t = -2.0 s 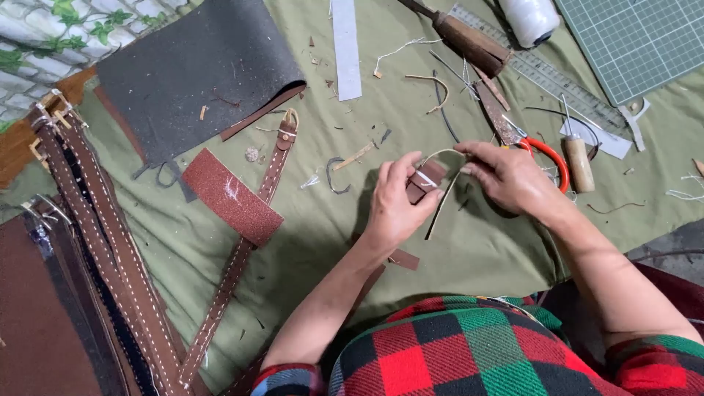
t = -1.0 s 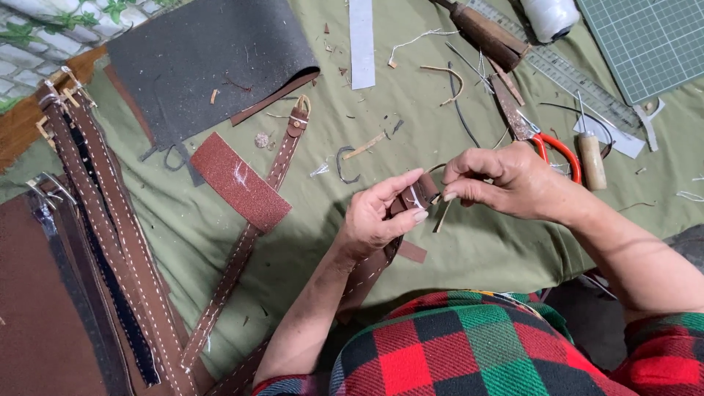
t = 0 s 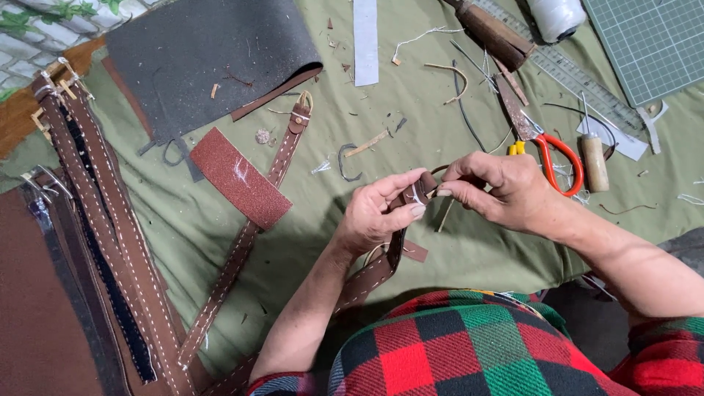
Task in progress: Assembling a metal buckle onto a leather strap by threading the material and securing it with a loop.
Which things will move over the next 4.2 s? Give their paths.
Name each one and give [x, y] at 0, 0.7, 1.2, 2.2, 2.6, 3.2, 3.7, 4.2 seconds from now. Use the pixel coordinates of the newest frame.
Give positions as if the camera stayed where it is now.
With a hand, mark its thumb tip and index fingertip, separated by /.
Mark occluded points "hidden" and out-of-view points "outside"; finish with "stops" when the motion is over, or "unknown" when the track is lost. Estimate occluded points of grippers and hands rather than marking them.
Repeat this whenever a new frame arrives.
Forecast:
thin curved tan loop strip: [442, 168] [443, 174] [444, 178] [446, 174] [447, 174] [449, 175] [446, 180] [446, 183]
right hand: [443, 186]/[445, 181] [445, 190]/[451, 186] [448, 187]/[453, 186] [449, 203]/[457, 204] [446, 196]/[455, 198] [449, 194]/[459, 200] [453, 203]/[464, 205] [451, 214]/[464, 213]

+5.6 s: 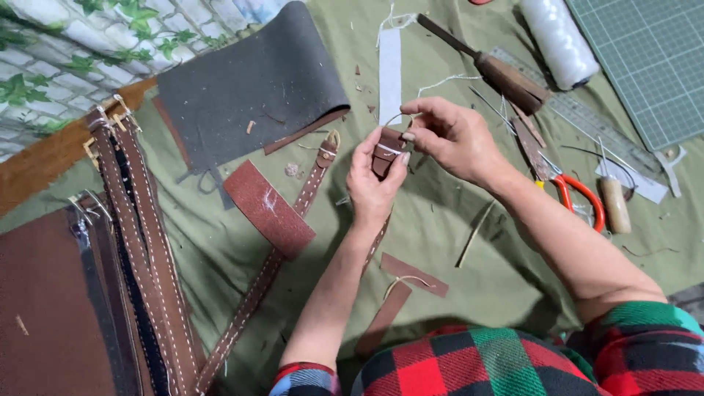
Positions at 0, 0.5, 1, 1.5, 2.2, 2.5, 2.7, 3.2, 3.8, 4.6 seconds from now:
brown stitched leather strap with folded end: [385, 160] [387, 205] [385, 194] [385, 192] [384, 193] [384, 194] [386, 195] [385, 198] [389, 205] [390, 208]
left hand: [406, 157]/[379, 130] [399, 145]/[374, 124] [390, 135]/[393, 132] [385, 135]/[391, 135] [383, 135]/[390, 136] [383, 137]/[390, 136] [389, 138]/[392, 136] [386, 138]/[385, 124] stops
right hand: [412, 134]/[406, 108] [402, 126]/[400, 104] [406, 124]/[401, 101] [405, 127]/[402, 104] [401, 128]/[401, 104] [401, 125]/[402, 103] [404, 124]/[405, 103] [402, 129]/[401, 104] [404, 131]/[401, 123] [401, 128]/[402, 125]

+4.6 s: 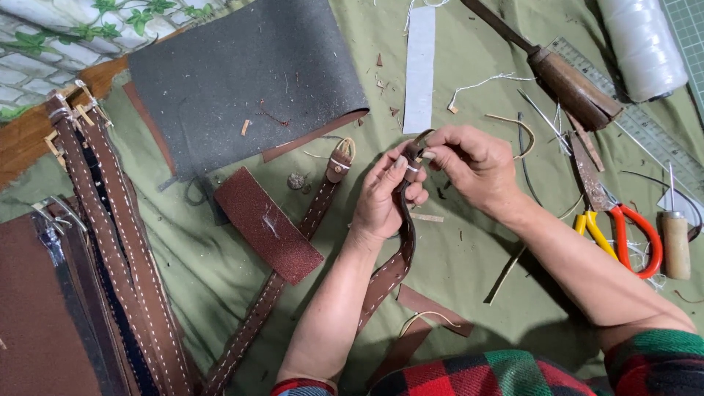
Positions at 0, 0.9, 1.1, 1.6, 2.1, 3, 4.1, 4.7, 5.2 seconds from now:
thin curved tan loop strip: [426, 133] [425, 135] [423, 138] [423, 141] [426, 141] [429, 142] [428, 155] [428, 146] [433, 148]
left hand: [402, 158]/[411, 140] [408, 159]/[413, 150] [413, 163]/[417, 153] [410, 164]/[414, 155] [410, 158]/[418, 153] [413, 161]/[422, 157] [401, 155]/[412, 141] [410, 157]/[418, 142] [414, 161]/[422, 145]
right hand: [427, 147]/[429, 143] [429, 155]/[430, 151] [426, 160]/[427, 156] [431, 164]/[429, 159] [432, 163]/[431, 158] [436, 165]/[436, 160] [433, 167]/[427, 154] [433, 166]/[433, 158] [437, 173]/[442, 168]

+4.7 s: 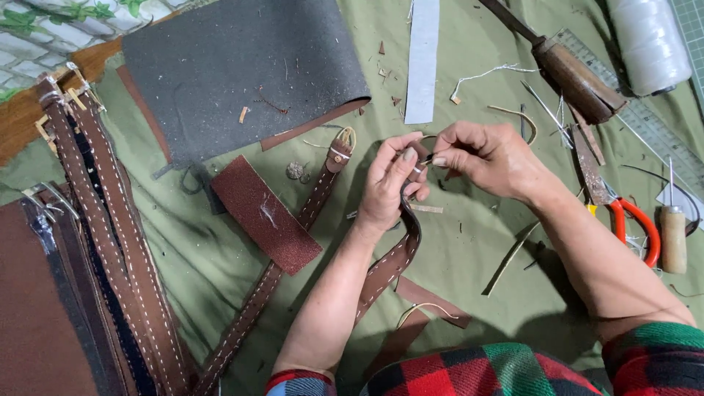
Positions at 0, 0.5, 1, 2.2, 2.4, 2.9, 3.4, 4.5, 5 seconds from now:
brown stitched leather strap with folded end: [410, 236] [413, 233] [411, 233] [398, 254] stops
thin curved tan loop strip: [430, 137] [435, 139] [430, 136] [445, 140] [440, 145] [445, 151] [459, 147] [447, 140] [449, 146]
left hand: [412, 148]/[420, 133] [416, 152]/[424, 136] [406, 147]/[417, 135] [431, 161]/[422, 147] [434, 161]/[425, 147] [437, 164]/[430, 152] [439, 167]/[431, 154] [434, 163]/[418, 152] [431, 163]/[420, 152]
right hand: [435, 158]/[435, 150] [439, 165]/[444, 160] [437, 159]/[433, 156] [440, 154]/[434, 135] [442, 150]/[436, 141] [444, 158]/[438, 149] [450, 161]/[443, 157] [436, 150]/[431, 142] [434, 155]/[433, 152]

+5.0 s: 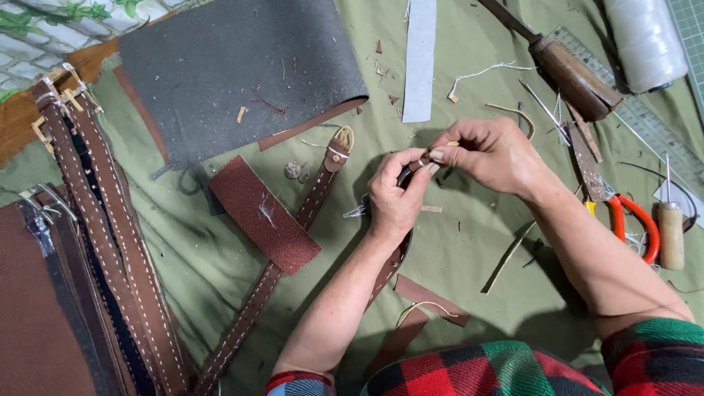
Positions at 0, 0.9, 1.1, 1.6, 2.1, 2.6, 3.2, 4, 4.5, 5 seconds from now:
brown stitched leather strap with folded end: [397, 255] [401, 253] [399, 256] [397, 178] [409, 209] [412, 223] [410, 220] [413, 220] [415, 221] [411, 229]
thin curved tan loop strip: [448, 145] [438, 160] [430, 157] [415, 123] [408, 111] [395, 137] [388, 122] [399, 128] [405, 133] [405, 118]
left hand: [430, 162]/[419, 152] [439, 168]/[433, 157] [431, 161]/[420, 150] [415, 169]/[393, 143] [410, 166]/[375, 140] [389, 151]/[398, 138] [401, 157]/[395, 147] [416, 162]/[401, 146] [426, 162]/[411, 146] [426, 166]/[417, 151]
right hand: [433, 154]/[432, 152] [437, 164]/[437, 161] [427, 154]/[427, 152] [400, 159]/[399, 150] [402, 154]/[393, 135] [394, 182]/[380, 163] [430, 130]/[419, 132] [411, 128]/[415, 130] [412, 130]/[408, 124] [422, 123]/[420, 125]

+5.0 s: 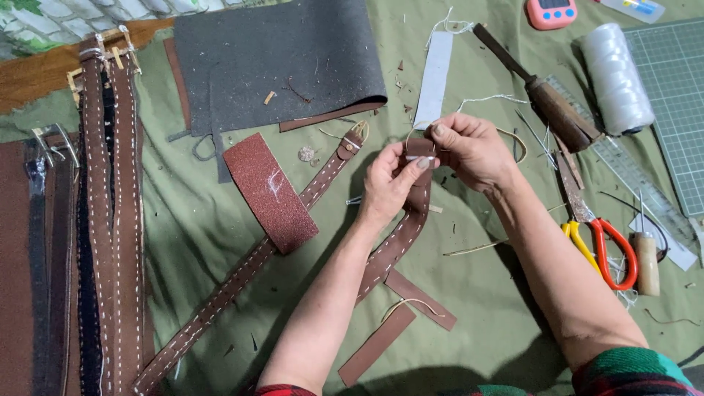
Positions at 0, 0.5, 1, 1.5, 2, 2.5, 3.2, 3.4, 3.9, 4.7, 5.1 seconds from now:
brown stitched leather strap with folded end: [414, 220] [411, 221] [410, 221] [409, 224] [409, 226] [408, 229] [399, 235] [400, 235] [392, 240] stops
thin curved tan loop strip: [420, 123] [427, 119] [420, 126] [420, 128] [417, 132] [414, 136] [425, 154] [430, 155] [430, 153] [426, 160] [428, 149]
left hand: [436, 160]/[428, 149] [430, 154]/[416, 136] [422, 152]/[419, 155] [415, 151]/[416, 156] [416, 149]/[413, 164] [415, 149]/[413, 159] [409, 149]/[410, 157] [409, 150]/[410, 157] [430, 163]/[420, 141] [423, 167]/[422, 151] [420, 164]/[412, 150]
right hand: [434, 128]/[432, 132] [437, 119]/[435, 132] [421, 132]/[426, 140] [424, 134]/[427, 147] [426, 130]/[434, 147] [421, 138]/[429, 153] [434, 158]/[428, 145] [434, 159]/[432, 150] [434, 151]/[442, 150] [429, 160]/[436, 161] [433, 150]/[434, 143]

